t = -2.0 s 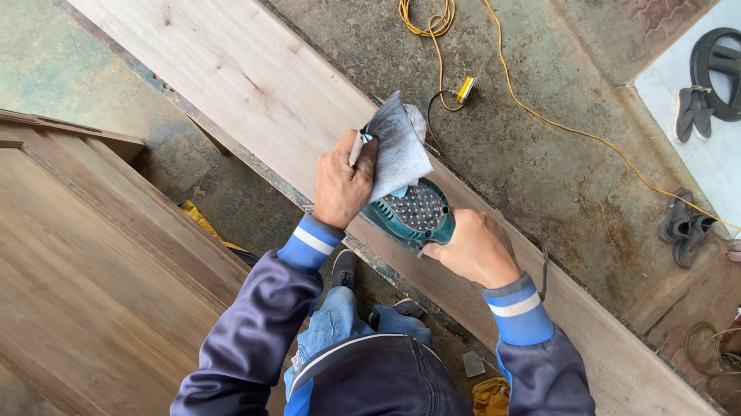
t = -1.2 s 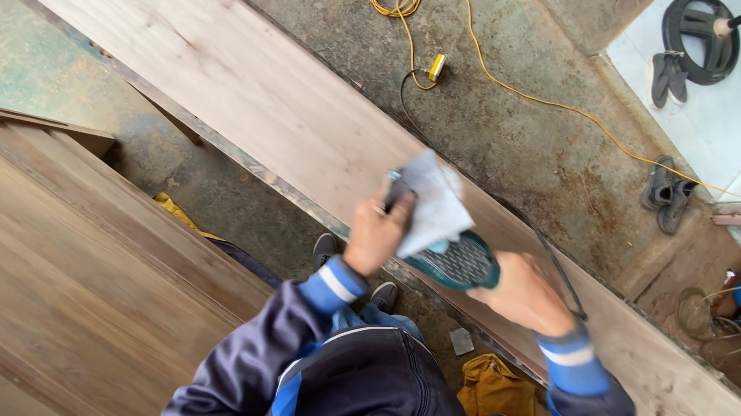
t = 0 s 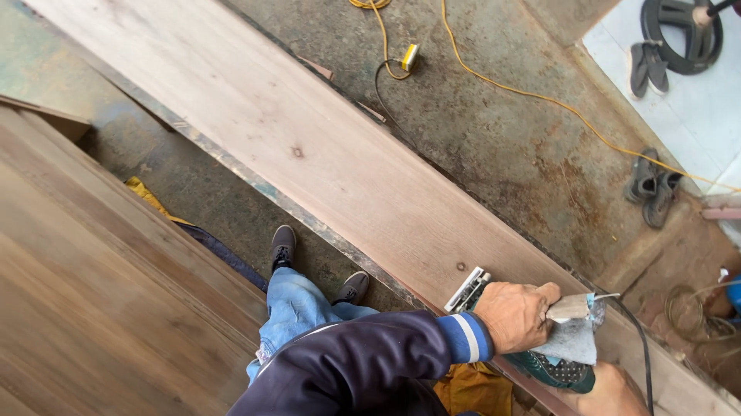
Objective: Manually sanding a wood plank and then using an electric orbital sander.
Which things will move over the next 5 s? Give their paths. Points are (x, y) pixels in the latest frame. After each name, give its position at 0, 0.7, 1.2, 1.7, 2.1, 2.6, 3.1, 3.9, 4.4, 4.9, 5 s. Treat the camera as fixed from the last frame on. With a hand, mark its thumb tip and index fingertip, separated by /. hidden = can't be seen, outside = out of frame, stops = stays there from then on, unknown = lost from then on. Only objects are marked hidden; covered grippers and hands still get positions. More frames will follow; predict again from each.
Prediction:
teal electric orbital sander: (544, 352) (489, 279) (413, 229) (333, 169) (291, 128) (236, 92) (201, 76) (476, 331) (504, 363) (450, 302) (441, 286)
gray sandpaper sheet and wood-handled scraper: (570, 325) (498, 238) (407, 175) (320, 103) (280, 63) (219, 22) (182, 3) (460, 276) (516, 335) (442, 261) (428, 242)
left hand: (550, 321)/(550, 304) (476, 235)/(475, 224) (390, 177)/(390, 161) (303, 109)/(304, 96) (266, 67)/(261, 61) (201, 22)/(203, 20) outside/(171, 12) (449, 265)/(449, 278) (491, 329)/(492, 315) (418, 262)/(422, 244) (405, 244)/(406, 227)
right hand: (553, 385)/(561, 366) (506, 314)/(524, 299) (433, 264)/(451, 249) (360, 205)/(376, 195) (316, 167)/(335, 151) (261, 134)/(282, 121) (219, 118)/(246, 107) (489, 365)/(503, 352) (535, 395)/(539, 377) (474, 333)/(489, 310) (461, 319)/(479, 299)

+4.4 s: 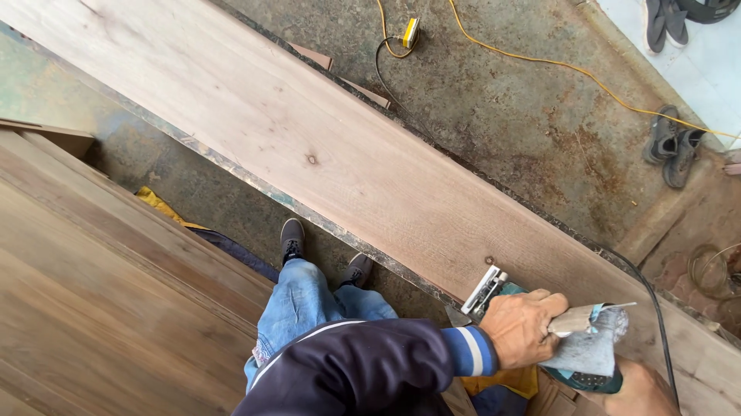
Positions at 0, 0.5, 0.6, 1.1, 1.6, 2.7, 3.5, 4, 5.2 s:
teal electric orbital sander: (562, 356) (505, 301) (494, 285) (409, 230) (325, 179) (194, 109) (505, 256) (641, 336) (579, 289)
gray sandpaper sheet and wood-handled scraper: (586, 335) (507, 268) (491, 249) (391, 185) (303, 129) (162, 52) (486, 215) (681, 309) (604, 259)
left hand: (558, 330)/(558, 315) (480, 269)/(482, 250) (464, 252)/(465, 234) (369, 189)/(367, 174) (287, 134)/(280, 121) (141, 42)/(148, 49) (467, 204)/(472, 209) (662, 306)/(649, 302) (572, 262)/(576, 241)
right hand: (588, 381)/(589, 363) (525, 326)/(536, 301) (511, 314)/(525, 291) (428, 258)/(448, 244) (350, 213)/(373, 198) (219, 148)/(238, 129) (516, 284)/(529, 279) (654, 376)/(660, 352) (585, 316)/(596, 293)

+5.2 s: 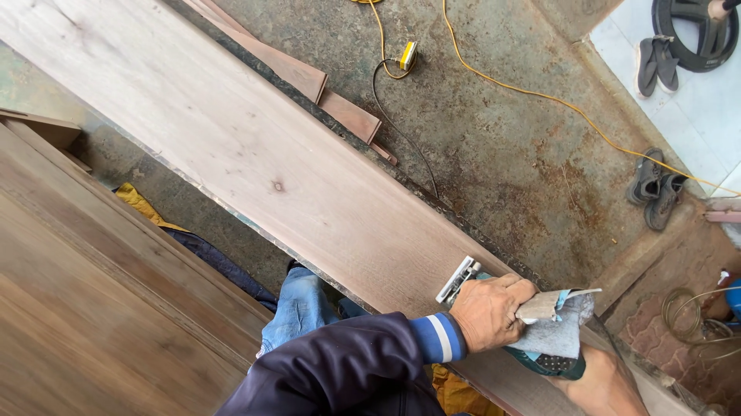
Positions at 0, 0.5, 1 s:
teal electric orbital sander: (535, 344) (497, 299) (445, 249)
gray sandpaper sheet and wood-handled scraper: (553, 320) (507, 264) (441, 203)
left hand: (523, 319)/(529, 298) (479, 267)/(481, 249) (418, 207)/(420, 190)
right hand: (544, 371)/(558, 347) (509, 327)/(527, 306) (457, 280)/(473, 261)

